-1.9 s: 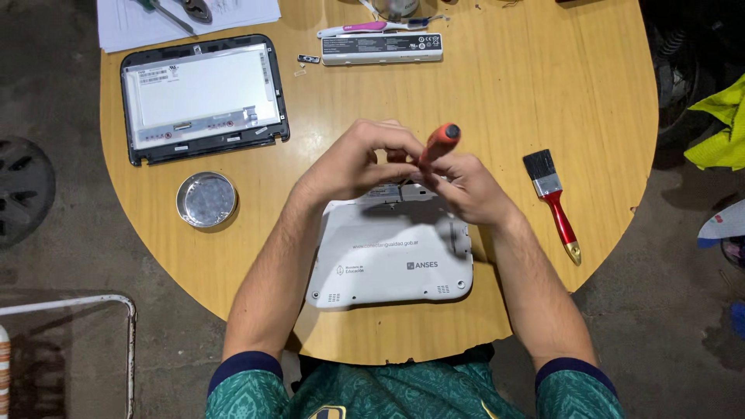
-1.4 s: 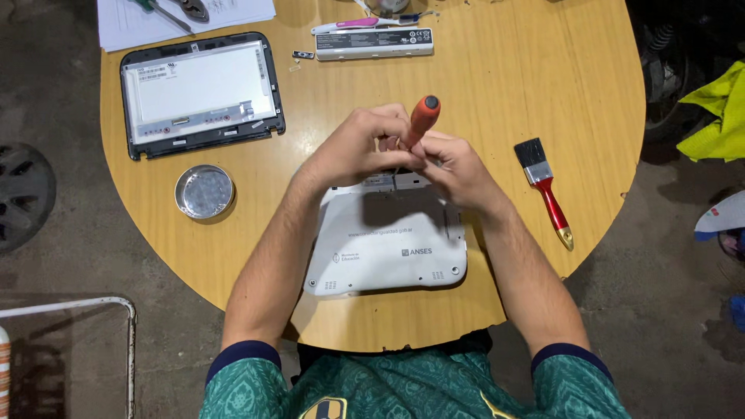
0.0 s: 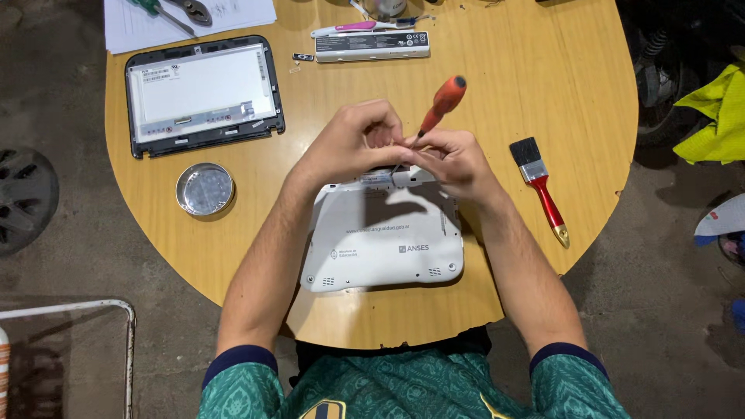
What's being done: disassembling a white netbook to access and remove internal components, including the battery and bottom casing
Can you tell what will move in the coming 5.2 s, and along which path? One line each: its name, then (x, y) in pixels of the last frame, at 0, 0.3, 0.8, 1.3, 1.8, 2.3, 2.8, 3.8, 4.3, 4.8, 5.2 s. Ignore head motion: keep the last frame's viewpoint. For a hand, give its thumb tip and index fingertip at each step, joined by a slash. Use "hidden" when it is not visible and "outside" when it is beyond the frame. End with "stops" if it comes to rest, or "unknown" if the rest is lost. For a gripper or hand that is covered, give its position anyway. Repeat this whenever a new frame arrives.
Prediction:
orange-handled screwdriver: (428, 123) (458, 97) (458, 98) (433, 109) (430, 122) (430, 109) (343, 109) (309, 114) (299, 129) (294, 130) (279, 132)
left hand: (411, 164)/(400, 146) (372, 173)/(366, 167) (370, 187)/(369, 178) (266, 186)/(261, 180) (185, 182)/(174, 182) (189, 170)/(176, 165) (275, 159)/(269, 148) (291, 117)/(295, 92) (307, 132)/(293, 118) (291, 133)/(285, 102) (291, 116)/(249, 138)
right hand: (408, 157)/(407, 149) (420, 135)/(414, 121) (423, 133)/(417, 122) (407, 147)/(401, 137) (409, 154)/(405, 146) (401, 147)/(398, 141) (318, 141)/(317, 135) (309, 152)/(307, 153) (302, 161)/(308, 167) (295, 159)/(299, 168) (301, 163)/(313, 170)

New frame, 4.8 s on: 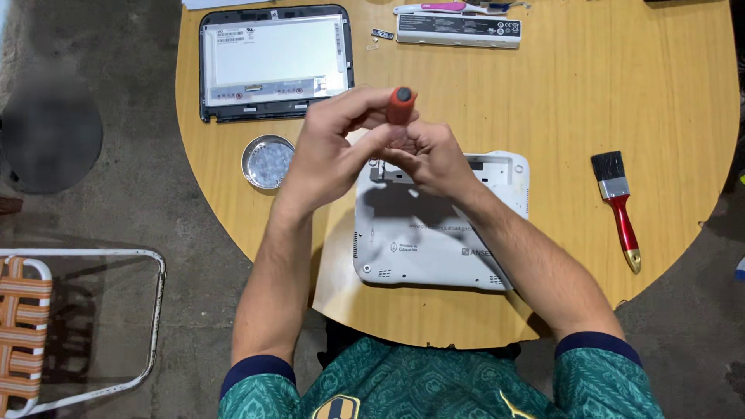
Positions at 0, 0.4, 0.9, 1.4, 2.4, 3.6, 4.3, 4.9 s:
orange-handled screwdriver: (397, 121) (377, 121) (392, 126) (398, 127) (397, 117) (457, 67) (455, 72) (450, 76)
left hand: (408, 127)/(411, 93) (405, 108)/(361, 127) (397, 144)/(401, 136) (410, 142)/(391, 140) (401, 132)/(395, 123) (382, 181)/(374, 164) (378, 173)/(377, 167) (276, 167)/(276, 167)
right hand: (381, 148)/(386, 159) (384, 153)/(397, 162) (388, 149)/(389, 144) (384, 146)/(384, 152) (381, 151)/(388, 146) (416, 118)/(419, 105) (413, 122)/(416, 108) (411, 128)/(414, 110)

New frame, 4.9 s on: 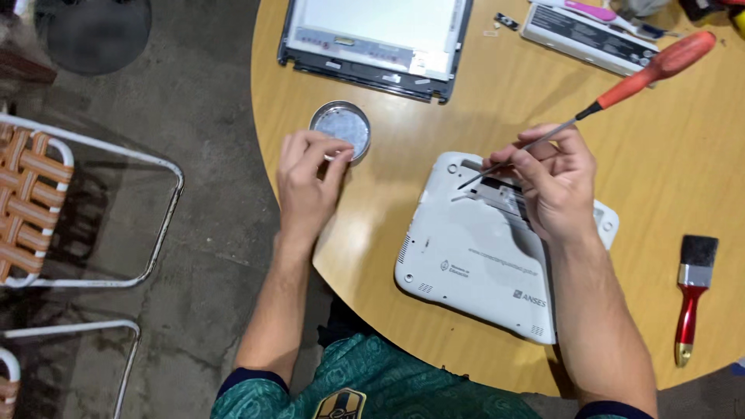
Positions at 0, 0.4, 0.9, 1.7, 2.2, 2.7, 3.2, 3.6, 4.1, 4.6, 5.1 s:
orange-handled screwdriver: (590, 111) (581, 111) (606, 109) outside outside (681, 207) (626, 165) stops
left hand: (353, 149)/(353, 149) (341, 154)/(337, 153) (304, 152)/(303, 149) (484, 199)/(504, 191) (469, 204)/(486, 191) (479, 182)/(486, 181) (472, 191)/(495, 170) (466, 188)/(492, 170) (472, 190)/(494, 171) stops
right hand: (517, 153)/(526, 134) (511, 156)/(521, 142) (528, 147)/(541, 137) (634, 192)/(642, 179) (698, 239)/(706, 221) (655, 243)/(671, 230) (645, 233)/(669, 223) (581, 232)/(586, 197) (573, 231)/(569, 200) stops

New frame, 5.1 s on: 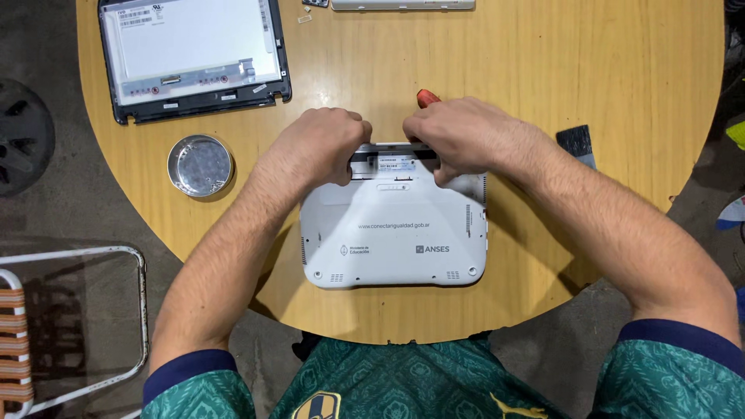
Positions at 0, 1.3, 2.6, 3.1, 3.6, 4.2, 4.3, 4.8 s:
white netbook: (393, 213) (395, 216) (373, 227) (416, 223) (415, 207) (406, 205) stops
orange-handled screwdriver: (427, 99) (529, 145) (566, 159) stops
left hand: (338, 172)/(357, 146) (322, 211)/(306, 182) (316, 274)/(282, 223) (433, 405)/(383, 290) (444, 297)/(447, 249) (378, 276)/(330, 224) (373, 278)/(327, 228) (356, 279)/(305, 228)
right hand: (444, 177)/(430, 147) (535, 189)/(540, 186) (421, 249)/(455, 201) (427, 240)/(400, 209) (499, 214)/(484, 185) (460, 240)/(505, 190) (458, 257)/(500, 204) (454, 282)/(489, 234)

